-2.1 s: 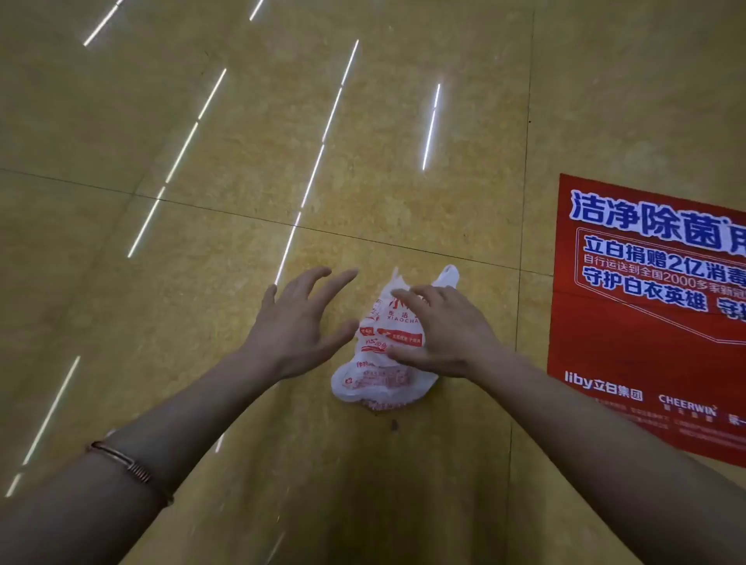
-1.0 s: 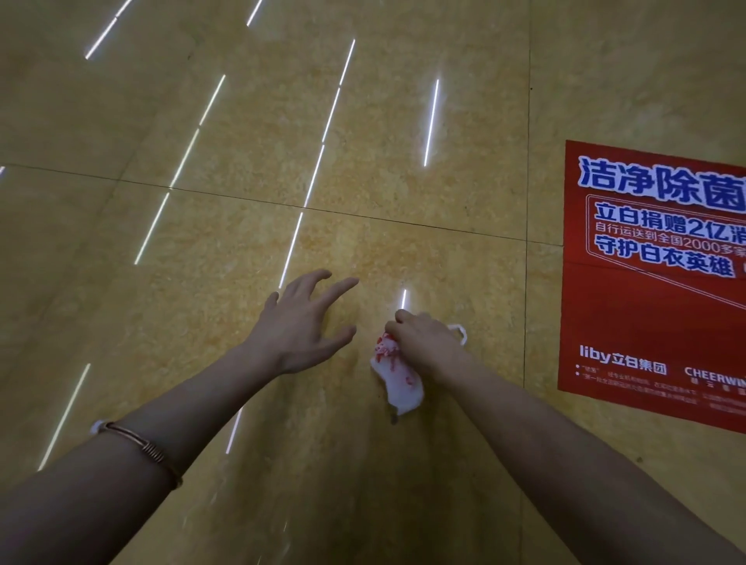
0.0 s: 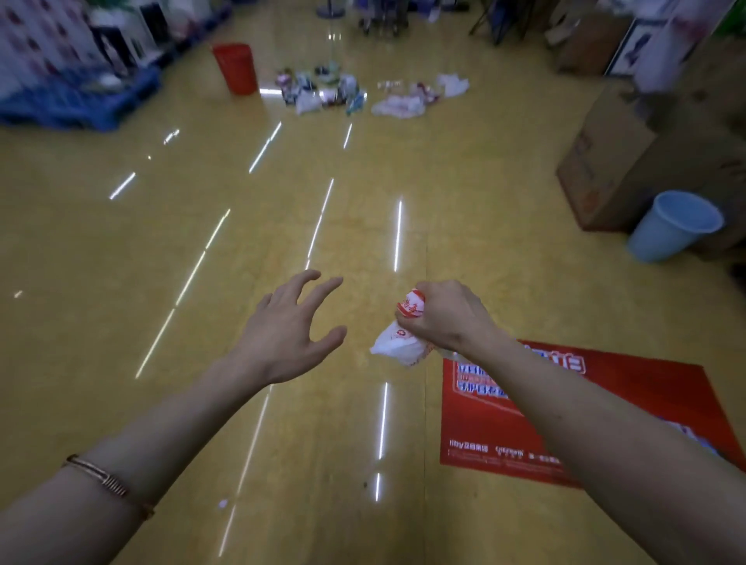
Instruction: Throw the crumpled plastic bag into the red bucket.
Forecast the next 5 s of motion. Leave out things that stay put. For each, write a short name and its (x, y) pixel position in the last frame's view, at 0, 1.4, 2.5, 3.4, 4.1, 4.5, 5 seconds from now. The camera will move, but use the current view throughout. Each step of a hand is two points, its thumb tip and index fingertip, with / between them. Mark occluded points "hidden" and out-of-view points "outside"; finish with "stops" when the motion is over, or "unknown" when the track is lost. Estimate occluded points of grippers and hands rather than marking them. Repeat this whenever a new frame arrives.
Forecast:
white plastic bag with red print: (406, 331) outside outside outside outside outside outside
left hand: (344, 328)/(341, 274) outside outside outside outside outside outside
right hand: (397, 309)/(419, 315) outside outside outside outside outside outside

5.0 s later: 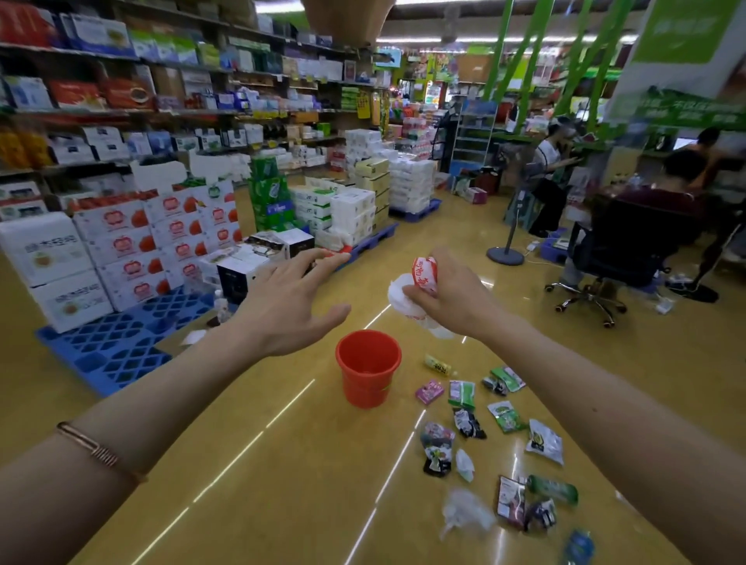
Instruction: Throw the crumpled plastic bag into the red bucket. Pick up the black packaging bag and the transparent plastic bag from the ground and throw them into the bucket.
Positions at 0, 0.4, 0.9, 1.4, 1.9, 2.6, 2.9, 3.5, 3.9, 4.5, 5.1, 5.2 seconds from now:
white plastic bag with red print: (416, 288) (398, 251) (381, 221) (389, 222) (386, 286) (378, 357) (370, 369) (372, 375) stops
left hand: (354, 302)/(348, 247) (360, 246)/(358, 215) (361, 206)/(357, 190) (350, 199)/(351, 185) (348, 242)/(348, 235) (356, 312)/(358, 306) (356, 329)/(359, 323) (367, 299)/(370, 296) (402, 252)/(410, 248) (458, 259)/(476, 260) (512, 292)/(532, 281) (514, 297)/(532, 288)
right hand: (403, 286)/(424, 270) (387, 248)/(399, 230) (377, 208)/(383, 198) (377, 204)/(382, 198) (377, 259)/(381, 255) (374, 329)/(378, 322) (367, 341)/(376, 334) (380, 306)/(389, 299) (414, 264)/(427, 256) (482, 273)/(506, 266) (538, 297)/(567, 288) (537, 304)/(566, 296)

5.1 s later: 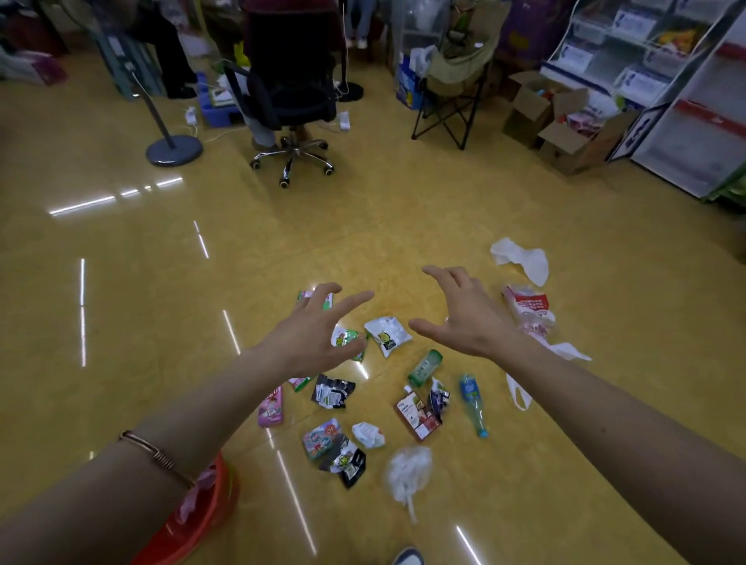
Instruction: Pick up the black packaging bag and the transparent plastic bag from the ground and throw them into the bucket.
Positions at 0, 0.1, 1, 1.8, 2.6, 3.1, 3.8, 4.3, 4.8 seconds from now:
black and white packaging bag: (346, 461) (346, 461) (346, 461) (346, 461) (346, 461) (363, 470) (366, 476) (365, 457) (326, 438)
transparent plastic bag: (409, 472) (409, 472) (409, 472) (409, 472) (409, 472) (409, 472) (402, 482) (401, 461) (375, 431)
left hand: (366, 342)/(371, 290) (371, 344)/(375, 297) (359, 418)/(360, 379) (362, 458)/(364, 423) (362, 493)/(362, 452) (367, 482)/(367, 458) (369, 487)/(372, 464) (363, 468)/(370, 447) (330, 455)/(328, 423)
right hand: (410, 318)/(424, 261) (410, 325)/(425, 271) (391, 408)/(400, 368) (375, 450)/(377, 418) (385, 465)/(387, 433) (392, 487)/(391, 446) (399, 485)/(394, 461) (398, 464)/(397, 440) (379, 434)/(372, 405)

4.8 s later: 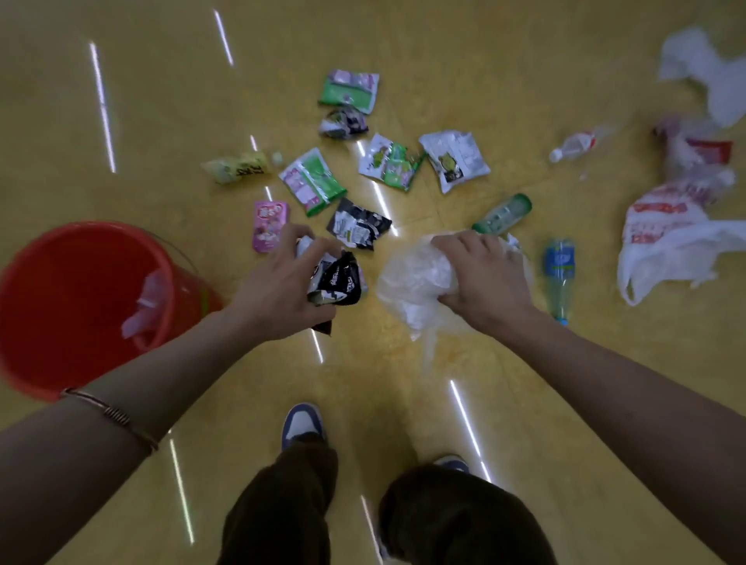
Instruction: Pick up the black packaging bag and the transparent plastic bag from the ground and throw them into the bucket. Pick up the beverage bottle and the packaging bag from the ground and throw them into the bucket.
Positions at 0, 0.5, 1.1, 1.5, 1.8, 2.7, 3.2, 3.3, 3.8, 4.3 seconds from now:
black and white packaging bag: (330, 278) outside outside outside outside outside hidden hidden hidden hidden
transparent plastic bag: (422, 285) (128, 186) outside (37, 277) (103, 292) (131, 302) stops
left hand: (333, 309)/(338, 252) outside outside outside outside outside unknown
right hand: (434, 291)/(432, 236) outside outside outside outside outside unknown

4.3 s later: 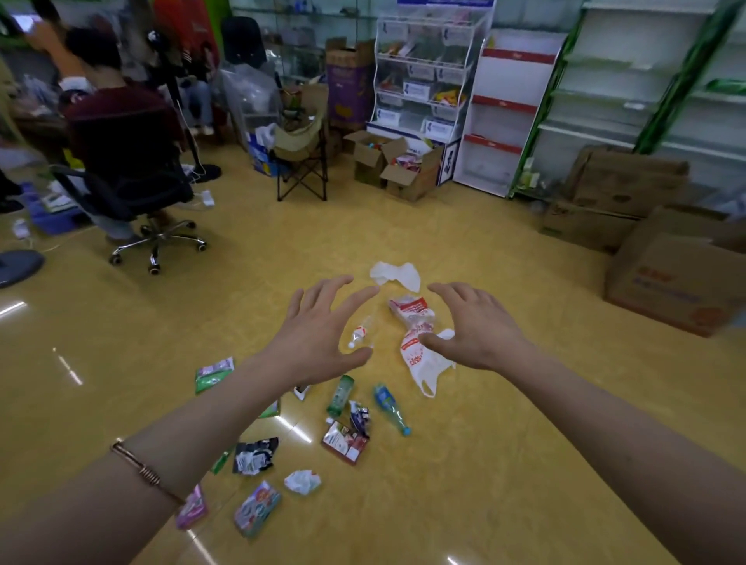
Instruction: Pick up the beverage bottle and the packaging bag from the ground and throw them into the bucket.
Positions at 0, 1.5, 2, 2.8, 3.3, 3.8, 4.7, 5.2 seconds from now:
beverage bottle with blue label and cap: (392, 409) (392, 409) (392, 409) (392, 409) (392, 409) (392, 409) (393, 404) (389, 390)
crumpled dark purple and white snack bag: (359, 417) (359, 417) (359, 417) (359, 417) (359, 417) (359, 417) (362, 410) (364, 402)
left hand: (372, 346)/(377, 282) (359, 264)/(345, 233) (364, 296)/(347, 274) (364, 380)/(350, 360) (370, 408)/(355, 384) (373, 420)/(364, 393) (368, 414)/(360, 397) (369, 406)/(362, 392)
right hand: (418, 332)/(429, 279) (381, 257)/(374, 233) (379, 286)/(368, 269) (371, 375)/(362, 357) (373, 396)/(365, 378) (375, 410)/(368, 384) (377, 403)/(369, 384) (373, 391)/(364, 370)

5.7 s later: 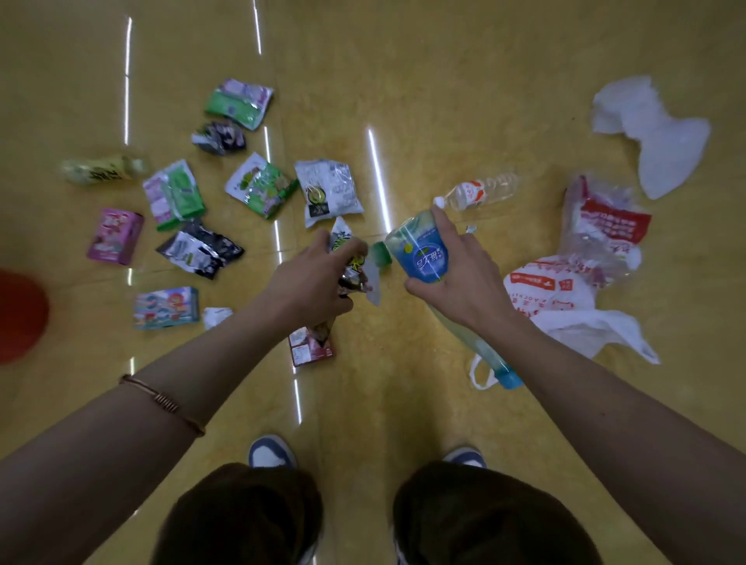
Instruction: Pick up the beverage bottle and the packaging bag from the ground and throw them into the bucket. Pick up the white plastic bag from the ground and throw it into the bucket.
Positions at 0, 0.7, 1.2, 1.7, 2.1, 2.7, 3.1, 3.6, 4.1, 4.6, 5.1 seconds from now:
beverage bottle with blue label and cap: (449, 294) hidden hidden hidden hidden hidden hidden hidden outside outside outside
crumpled dark purple and white snack bag: (351, 268) hidden hidden hidden hidden hidden hidden outside outside outside outside

